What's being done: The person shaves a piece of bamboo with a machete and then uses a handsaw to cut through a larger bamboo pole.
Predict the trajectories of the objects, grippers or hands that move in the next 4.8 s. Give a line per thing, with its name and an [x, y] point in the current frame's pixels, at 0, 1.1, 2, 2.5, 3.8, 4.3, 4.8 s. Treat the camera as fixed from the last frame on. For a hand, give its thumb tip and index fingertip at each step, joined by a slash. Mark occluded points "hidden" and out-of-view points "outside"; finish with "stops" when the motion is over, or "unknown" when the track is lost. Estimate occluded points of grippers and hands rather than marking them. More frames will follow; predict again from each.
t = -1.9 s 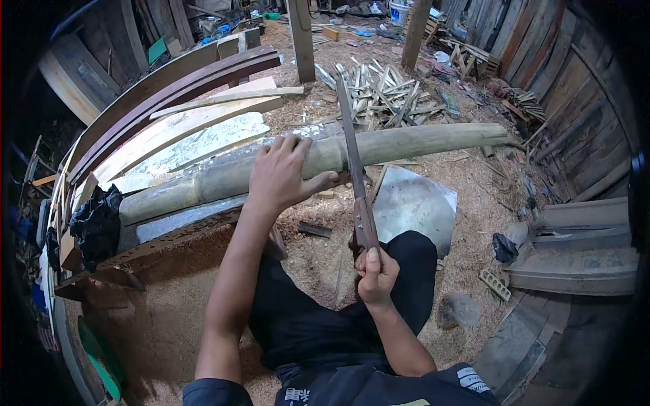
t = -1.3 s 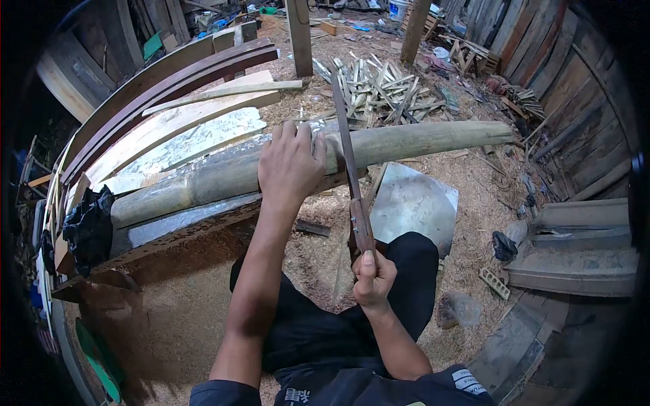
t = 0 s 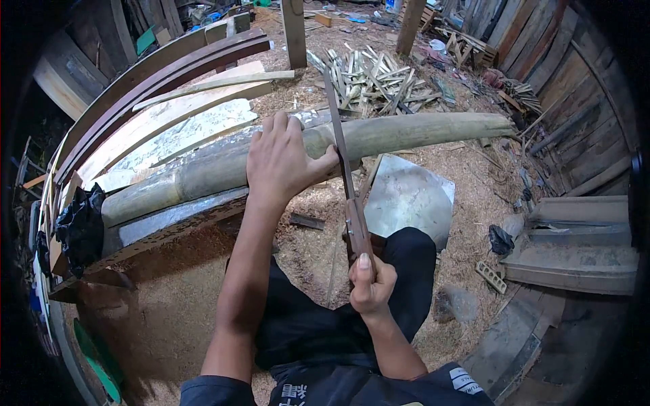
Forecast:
handsaw with wooden handle: [348, 185] [350, 189] [349, 173] [346, 169] [348, 185] [347, 181] [344, 164]
left hand: [327, 148]/[292, 132] [328, 150]/[295, 131] [331, 150]/[292, 136] [332, 154]/[293, 137] [338, 163]/[291, 139] stops
right hand: [363, 255]/[357, 275] [366, 260]/[358, 282] [366, 232]/[358, 265] [364, 229]/[359, 263] [362, 253]/[353, 271] [363, 250]/[355, 272] [356, 227]/[350, 252]

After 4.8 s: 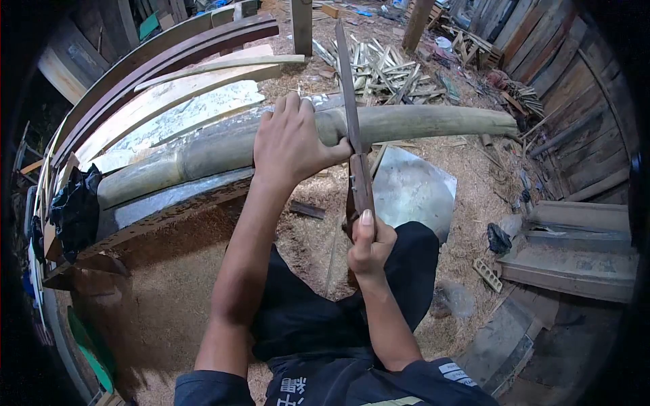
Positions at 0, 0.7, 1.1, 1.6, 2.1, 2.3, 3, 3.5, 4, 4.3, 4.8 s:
handsaw with wooden handle: [356, 148] [358, 172] [358, 180] [359, 190] [360, 197] [355, 149] [361, 159] [360, 158] [359, 147] [361, 177] [363, 174]
left hand: [349, 145]/[302, 119] [348, 143]/[301, 118] [346, 143]/[300, 116] [349, 145]/[302, 120] [338, 128]/[302, 113] [322, 114]/[304, 115] [327, 119]/[303, 115] [340, 131]/[302, 121] [338, 133]/[304, 116] [335, 125]/[303, 116] [319, 113]/[305, 117]
right hand: [367, 213]/[358, 239] [364, 246]/[358, 266] [366, 253]/[360, 273] [366, 261]/[358, 278] [367, 271]/[359, 290] [362, 217]/[354, 243] [375, 229]/[362, 252] [377, 229]/[360, 253] [370, 208]/[359, 237] [378, 247]/[367, 276] [382, 251]/[372, 279]

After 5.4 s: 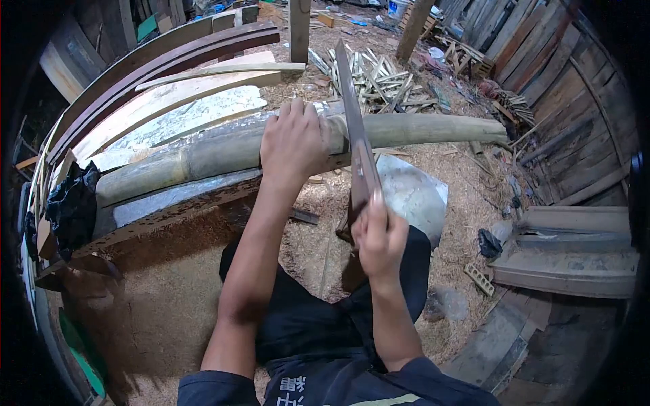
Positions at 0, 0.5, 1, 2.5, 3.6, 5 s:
handsaw with wooden handle: [359, 144] [361, 164] [361, 185] [366, 155] [362, 161] [354, 179]
right hand: [378, 196]/[367, 230] [374, 222]/[363, 252] [372, 256]/[365, 281] [395, 205]/[379, 243] [375, 221]/[364, 255] [355, 245]/[348, 258]

